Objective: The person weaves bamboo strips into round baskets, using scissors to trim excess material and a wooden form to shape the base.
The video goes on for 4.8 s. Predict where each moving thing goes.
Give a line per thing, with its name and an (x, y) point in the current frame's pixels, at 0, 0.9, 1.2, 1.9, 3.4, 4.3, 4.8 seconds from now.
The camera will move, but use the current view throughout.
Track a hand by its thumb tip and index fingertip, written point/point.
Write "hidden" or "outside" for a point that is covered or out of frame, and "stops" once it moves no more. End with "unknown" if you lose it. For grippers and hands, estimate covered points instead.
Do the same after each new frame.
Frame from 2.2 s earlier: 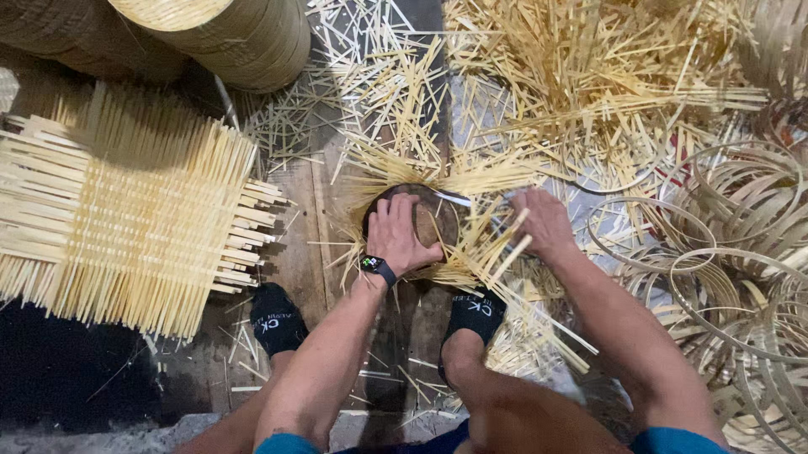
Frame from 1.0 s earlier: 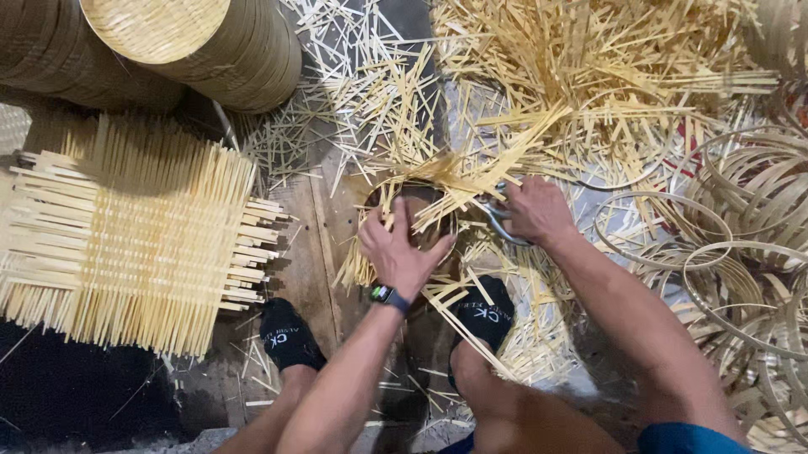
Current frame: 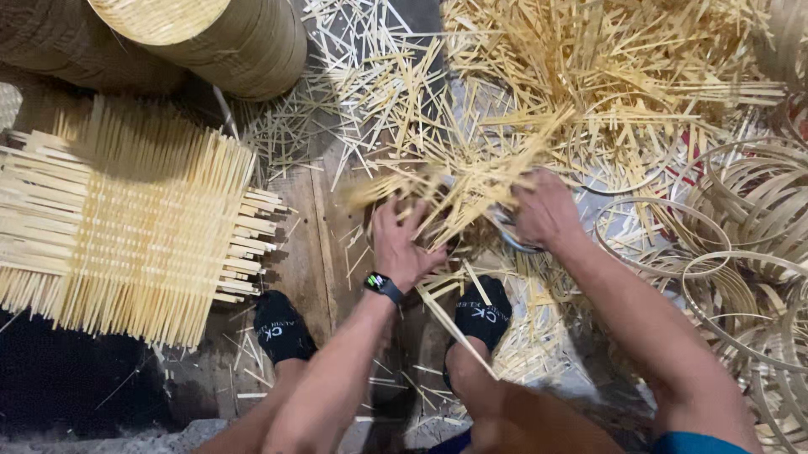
metal scissors: (502, 224) (494, 212) (482, 207) (620, 266) (577, 119) stops
bundle of bamboo hoops: hidden hidden hidden hidden outside outside (735, 85)
left hand: (446, 257)/(425, 198) (421, 261)/(417, 199) (436, 256)/(421, 199) (350, 217)/(357, 205) (461, 162)/(390, 105) (456, 168)/(391, 107) (466, 166)/(411, 97)
right hand: (520, 206)/(519, 191) (508, 212)/(525, 197) (493, 212)/(505, 194) (593, 270)/(631, 280) outside outside (722, 161)/(737, 190)

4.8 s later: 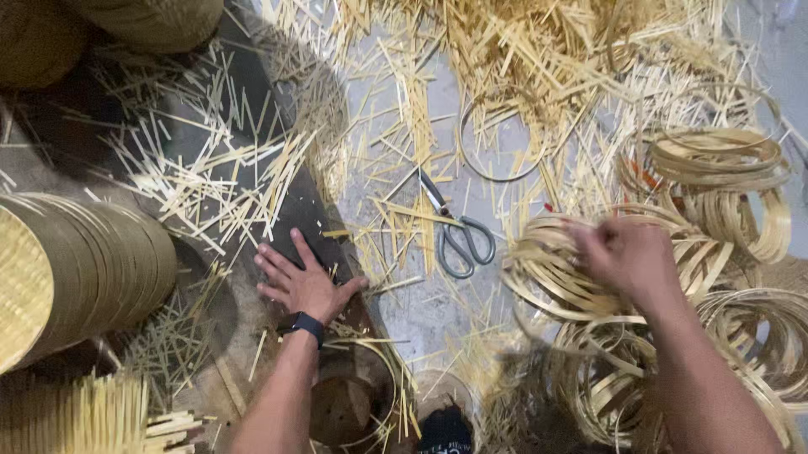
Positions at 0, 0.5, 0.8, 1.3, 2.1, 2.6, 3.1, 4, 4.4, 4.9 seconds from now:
round dark wooden form: (343, 401) (343, 401) (343, 401) (343, 401) (343, 401) (343, 401) (353, 387) outside outside outside
round woven bamboo basket: (347, 395) (347, 395) (347, 395) (347, 395) (347, 395) (365, 350) (355, 354) (340, 404) (328, 359) (268, 376)
bundle of bamboo hoops: (571, 267) (479, 131) (479, 131) (538, 158) (577, 233) stops
left hand: (366, 282)/(286, 233) (361, 286)/(274, 247) (367, 288)/(281, 250) (362, 282)/(274, 239) (297, 323)/(292, 317) (341, 298)/(335, 298) (313, 369)/(312, 362) (314, 401)/(299, 373) (273, 368)/(293, 375) (332, 354)/(313, 341)
right hand: (579, 237)/(597, 254) (614, 51)/(623, 39) (607, 104)/(602, 109) (514, 224)/(513, 202) (465, 334)/(463, 311) (392, 312)/(400, 313) (404, 343)/(406, 344) (370, 420)/(386, 338) (393, 397)/(385, 347) (443, 362)/(428, 349)

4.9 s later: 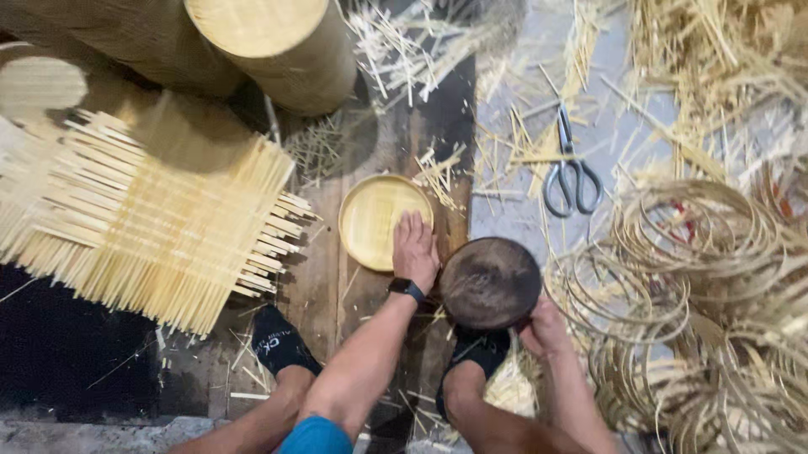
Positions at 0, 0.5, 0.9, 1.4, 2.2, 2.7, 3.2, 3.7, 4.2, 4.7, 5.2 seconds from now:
round dark wooden form: (490, 284) (425, 263) (412, 259) (412, 259) (412, 259) (412, 259) (412, 259) (412, 259) hidden hidden hidden
round woven bamboo basket: (385, 222) outside outside outside (286, 27) stops
woven bamboo mat: hidden hidden hidden hidden (181, 201) (179, 205) (186, 202) (213, 240) (419, 248) (422, 240) (425, 236)
left hand: (434, 237)/(425, 220) (281, 46)/(295, 47) (282, 71)/(290, 49) (277, 73)/(292, 60) (270, 254)/(280, 228) (271, 249)/(279, 239) (279, 241)/(289, 228) (267, 239)/(271, 228) (405, 284)/(389, 268) (409, 270)/(384, 242) (415, 272)/(391, 240)
right hand: (518, 294)/(508, 280) (470, 292)/(464, 297) (470, 296)/(464, 300) (468, 298)/(459, 298) (449, 282)/(443, 298) (461, 284)/(450, 289) (464, 284)/(455, 291) (477, 283)/(463, 284) (484, 278)/(487, 276) (448, 272)/(471, 248) (487, 267)/(507, 247)

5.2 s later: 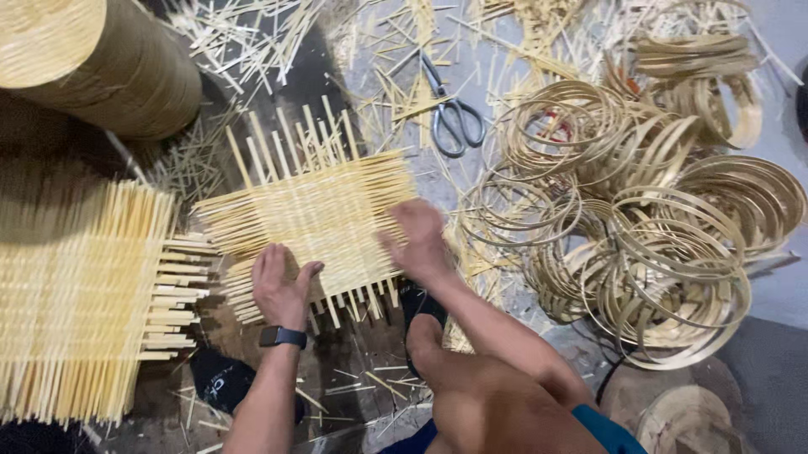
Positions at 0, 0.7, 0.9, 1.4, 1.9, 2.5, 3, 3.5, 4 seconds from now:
woven bamboo mat: (316, 227) (298, 253) (298, 253) (298, 253) (298, 253) (298, 253) (298, 253) (298, 253) (288, 236)
thin bamboo hoop: hidden (429, 193) (414, 303) (361, 351) (324, 284) (326, 246) (327, 239) (334, 246) (321, 243)
left hand: (321, 267)/(283, 246) (387, 207)/(392, 190) (348, 229)/(364, 239) (262, 226)/(300, 282) (250, 234)/(263, 258) (276, 255)/(270, 246) (277, 244)/(268, 241) (285, 252)/(277, 249) (310, 210)/(308, 199)
right hand: (385, 234)/(396, 208) (467, 192)/(461, 182) (380, 240)/(382, 223) (314, 297)/(299, 279) (367, 201)/(371, 234) (366, 222)/(370, 211) (373, 219)/(379, 211) (382, 228)/(385, 219) (307, 307)/(295, 253)

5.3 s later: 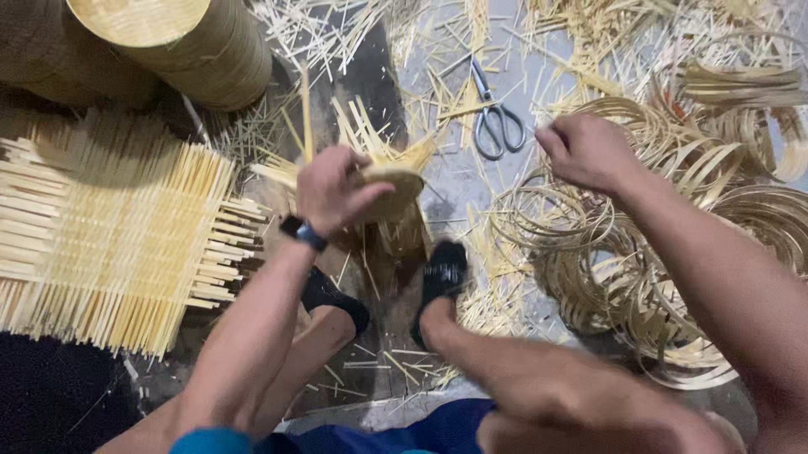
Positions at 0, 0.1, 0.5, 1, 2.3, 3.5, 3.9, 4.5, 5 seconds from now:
metal scissors: (492, 116) (492, 116) (483, 133) (471, 176) (417, 201) (411, 186) stops
round dark wooden form: hidden hidden (348, 236) (343, 215) (363, 226) (356, 225) (344, 223) stops
woven bamboo mat: (372, 187) (368, 198) (348, 236) (344, 220) (361, 226) (356, 223) (346, 220) stops
left hand: (380, 185)/(363, 168) (391, 216)/(378, 216) (328, 259)/(318, 243) (370, 244)/(343, 193) (374, 259)/(369, 208) (361, 257)/(361, 203) (373, 242)/(315, 196) (380, 233)/(329, 192) (369, 250)/(352, 191)
right hand: (538, 140)/(552, 155) (542, 164)/(546, 169) (477, 169)/(498, 147) (460, 191)/(464, 192) (435, 201)/(446, 190) (437, 191)/(443, 188) (426, 197)/(437, 192) (429, 195)/(439, 187) (424, 184)/(426, 188)

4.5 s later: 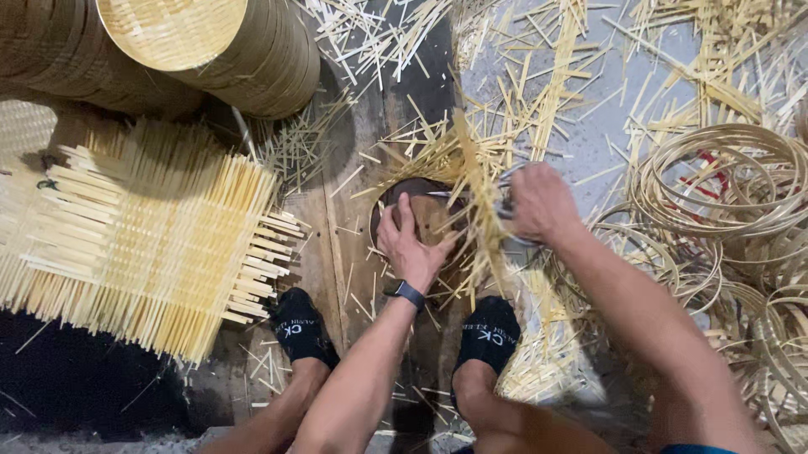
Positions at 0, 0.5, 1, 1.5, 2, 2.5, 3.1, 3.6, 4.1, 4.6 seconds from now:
metal scissors: (495, 206) (491, 201) (531, 216) (544, 187) stops
round dark wooden form: (419, 224) (417, 226) (420, 231) (434, 239) (429, 242) (434, 232) (428, 226) (454, 248) (486, 267) (433, 222)
woven bamboo mat: (420, 224) (417, 226) (420, 234) (434, 239) (430, 243) (434, 232) (426, 227) (412, 226) (376, 214) outside
left hand: (453, 238)/(403, 192) (440, 255)/(428, 193) (422, 275)/(445, 221) (427, 191)/(417, 188) (408, 190)/(401, 188) (390, 229)/(381, 230) (399, 252)/(400, 243) (372, 209)/(378, 202) (409, 249)/(415, 231) (179, 47)/(197, 46)
right hand: (511, 198)/(524, 190) (507, 184)/(509, 188) (512, 186)/(526, 168) (496, 244)/(512, 238) (469, 234)/(476, 229) (478, 243)/(479, 246) (470, 249)/(471, 254) (472, 255)/(473, 217) (514, 275)/(507, 264) (479, 260)/(472, 266)

